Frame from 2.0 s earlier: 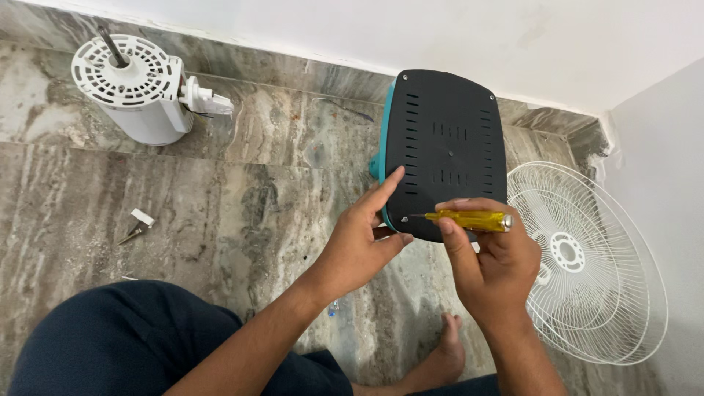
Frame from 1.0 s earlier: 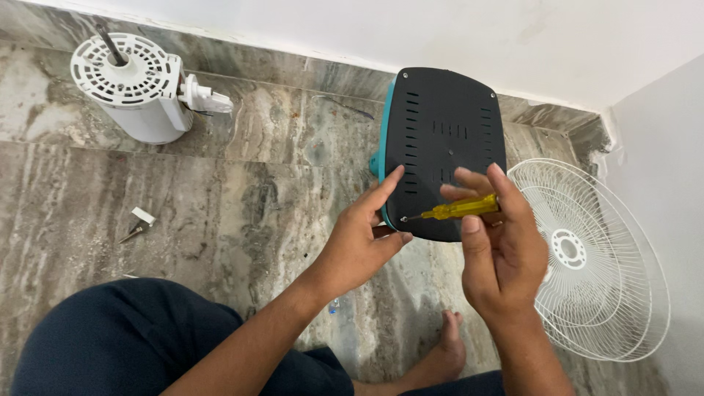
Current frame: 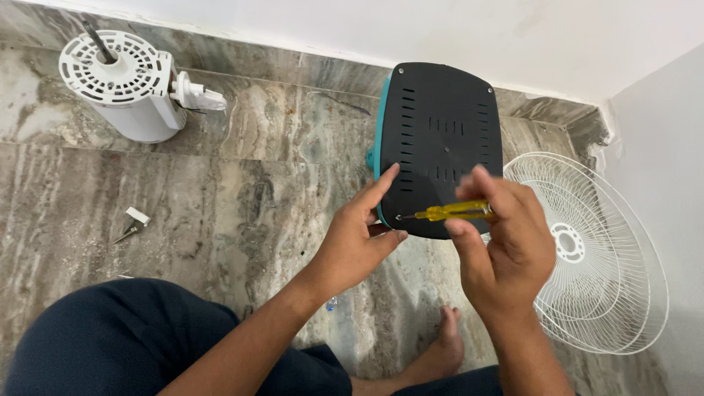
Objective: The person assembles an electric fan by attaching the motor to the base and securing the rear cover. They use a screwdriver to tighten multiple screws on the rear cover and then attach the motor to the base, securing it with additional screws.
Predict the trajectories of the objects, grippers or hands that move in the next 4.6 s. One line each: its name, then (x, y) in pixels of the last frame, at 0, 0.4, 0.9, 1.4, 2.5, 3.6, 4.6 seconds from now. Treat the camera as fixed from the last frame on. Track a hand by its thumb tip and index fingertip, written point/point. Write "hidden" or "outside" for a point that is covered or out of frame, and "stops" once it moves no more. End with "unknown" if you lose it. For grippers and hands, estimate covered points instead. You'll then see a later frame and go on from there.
teal fan base with black bottom cover: (439, 147) (440, 148) (438, 147) (439, 148) (443, 155) (433, 148) (423, 149)
yellow screwdriver: (448, 212) (444, 205) (440, 207) (436, 207) (440, 215) (439, 223) (430, 227)
left hand: (404, 234)/(396, 163) (406, 235)/(399, 164) (405, 235)/(396, 165) (403, 235)/(399, 166) (402, 243)/(405, 173) (399, 230)/(395, 161) (380, 229)/(391, 163)
right hand: (454, 213)/(480, 172) (444, 213)/(468, 171) (440, 217)/(465, 171) (448, 216)/(462, 174) (426, 219)/(436, 191) (437, 225)/(456, 209) (431, 236)/(445, 229)

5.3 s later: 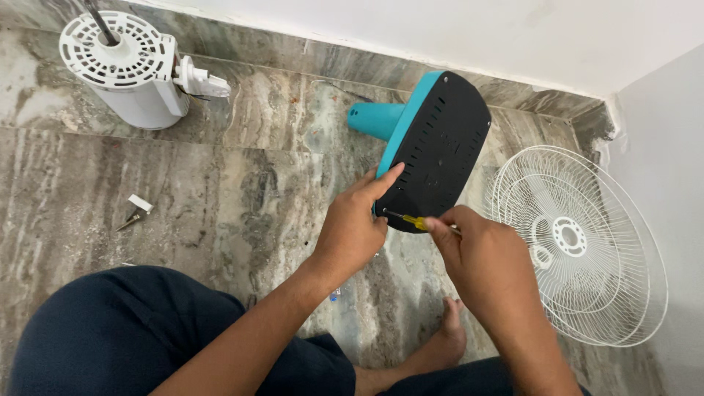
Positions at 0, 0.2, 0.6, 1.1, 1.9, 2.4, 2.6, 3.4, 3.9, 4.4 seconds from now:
teal fan base with black bottom cover: (427, 147) (428, 144) (424, 140) (424, 143) (418, 136) (412, 156) (406, 153) (398, 138) (414, 137) (397, 126)
yellow screwdriver: (421, 223) (430, 225) (421, 222) (412, 221) (409, 218) (397, 225) (407, 224) (434, 175) (470, 175) (380, 139)
left hand: (383, 215)/(404, 157) (381, 218)/(401, 162) (377, 209)/(396, 154) (377, 210)/(395, 156) (371, 203)/(388, 153) (358, 212)/(389, 172) (356, 211)/(388, 174) (415, 267)/(417, 226) (295, 189)/(288, 149) (181, 122)/(122, 86)
right hand: (429, 229)/(446, 224) (430, 237)/(442, 222) (420, 228)/(438, 225) (418, 227)/(438, 233) (409, 223)/(422, 222) (410, 216)/(404, 240) (426, 213)/(419, 240) (419, 196)/(436, 202) (451, 180)/(467, 194) (357, 153)/(358, 156)

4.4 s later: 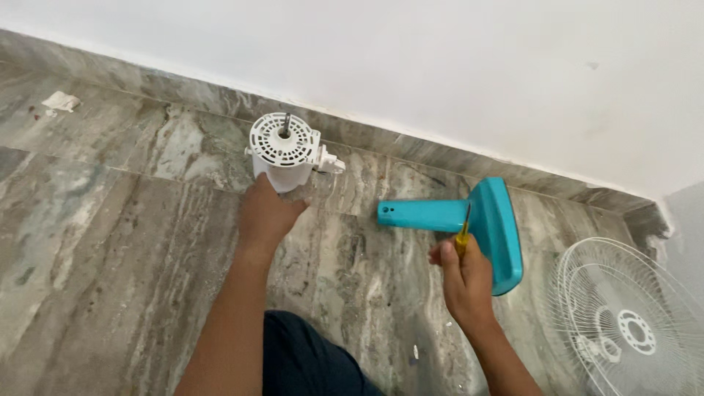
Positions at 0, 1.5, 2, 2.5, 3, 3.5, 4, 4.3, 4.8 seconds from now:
teal fan base with black bottom cover: (479, 227) (544, 298) (551, 310) (539, 308) (535, 307) (529, 302) (523, 303) (511, 303) (511, 302)
yellow screwdriver: (463, 235) (464, 249) (469, 248) (453, 256) (444, 265) (441, 267) (432, 268) (418, 266) (420, 264)
white fan motor: (286, 154) (355, 263) (345, 270) (340, 265) (337, 269) (332, 264) (329, 260) stops
left hand: (307, 204)/(272, 176) (368, 227)/(328, 228) (369, 240)/(318, 225) (398, 266)/(405, 249) (394, 271)/(391, 269) (394, 263)/(390, 262) (400, 267)/(400, 254) (394, 263)/(401, 252) (392, 261)/(400, 250)
right hand: (444, 244)/(442, 246) (445, 287)/(467, 259) (450, 288)/(472, 262) (440, 293)/(458, 265) (435, 304)/(447, 272) (427, 306)/(441, 268) (421, 302)/(435, 264) (411, 298)/(424, 262) (410, 299)/(423, 260)

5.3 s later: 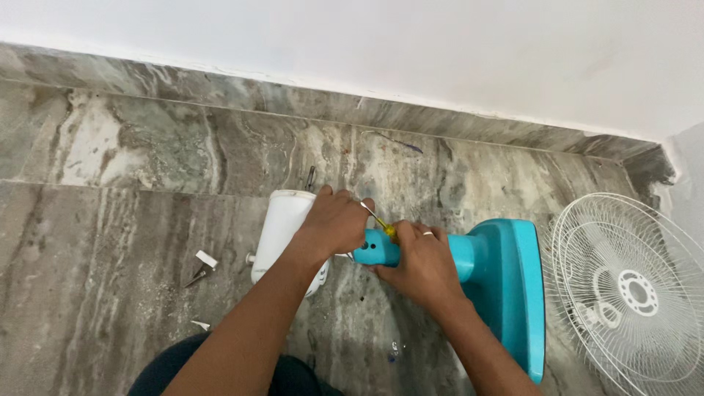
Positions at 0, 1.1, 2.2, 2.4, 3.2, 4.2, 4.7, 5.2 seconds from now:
teal fan base with black bottom cover: (489, 275) (489, 275) (502, 274) (502, 272) (499, 251) (495, 265) stops
yellow screwdriver: (388, 229) (389, 234) (406, 261) (408, 254) (428, 271) (403, 290) (427, 291) (393, 282)
white fan motor: (286, 238) (286, 237) (297, 286) (296, 287) (296, 292) stops
left hand: (356, 228)/(363, 217) (340, 254)/(348, 239) (359, 272)/(364, 251) (355, 273)/(361, 252) (353, 272)/(358, 256) (355, 270)/(358, 252) (356, 266)/(359, 252) (360, 271)/(359, 253)
right hand: (375, 270)/(396, 238) (376, 272)/(394, 236) (395, 296)/(409, 259) (396, 294)/(404, 247) (424, 280)/(419, 263) (390, 287)/(408, 275) (410, 285)/(422, 276) (381, 281)/(394, 268)

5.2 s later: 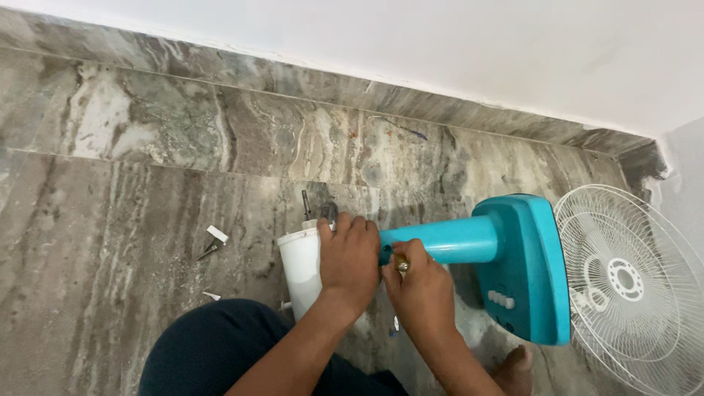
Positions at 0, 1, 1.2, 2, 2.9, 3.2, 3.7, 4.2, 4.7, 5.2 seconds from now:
teal fan base with black bottom cover: (504, 253) (501, 253) (502, 256) (502, 264) (509, 277) (512, 277) (518, 279) (512, 280) stops
yellow screwdriver: (401, 264) (436, 261) (419, 264) (428, 272) (410, 258) (412, 261) (421, 262) (428, 282) (420, 316) (420, 316)
white fan motor: (307, 272) (305, 272) (305, 272) (308, 272) (309, 271) (311, 270) (313, 264) (313, 266) (316, 267) (317, 257)
left hand: (369, 252)/(368, 235) (363, 258)/(364, 234) (365, 261)/(364, 234) (360, 250)/(365, 237) (366, 253)/(373, 239) (369, 258)/(376, 245) (369, 263)/(379, 253) (373, 260)/(381, 253) (377, 259)/(382, 250) (390, 258)/(388, 255)
right hand: (389, 262)/(403, 251) (419, 258)/(429, 254) (402, 261)/(417, 255) (411, 266)/(425, 265) (410, 282)/(396, 238) (411, 284)/(398, 245) (418, 292)/(403, 248) (416, 293)/(422, 284) (405, 290)/(419, 283) (223, 253)/(215, 246)

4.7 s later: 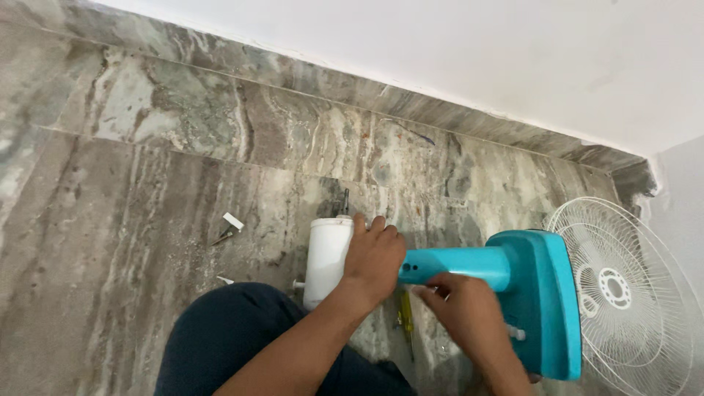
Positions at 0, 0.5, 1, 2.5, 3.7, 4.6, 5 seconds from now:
teal fan base with black bottom cover: (517, 284) (514, 284) (513, 272) (549, 275) stops
white fan motor: (331, 262) (332, 252) (336, 250) (376, 275) stops
metal bolt with nut: (223, 236) (223, 236) (223, 236) (479, 261) (480, 269) stops
left hand: (388, 257)/(393, 249) (401, 258)/(399, 254) (404, 261)/(401, 259) (448, 277)/(448, 228) (477, 279)/(476, 265) stops
right hand: (416, 289)/(428, 283) (240, 243)/(232, 236) (237, 250)/(239, 240) (490, 266)/(483, 255) (488, 263)/(475, 261) stops

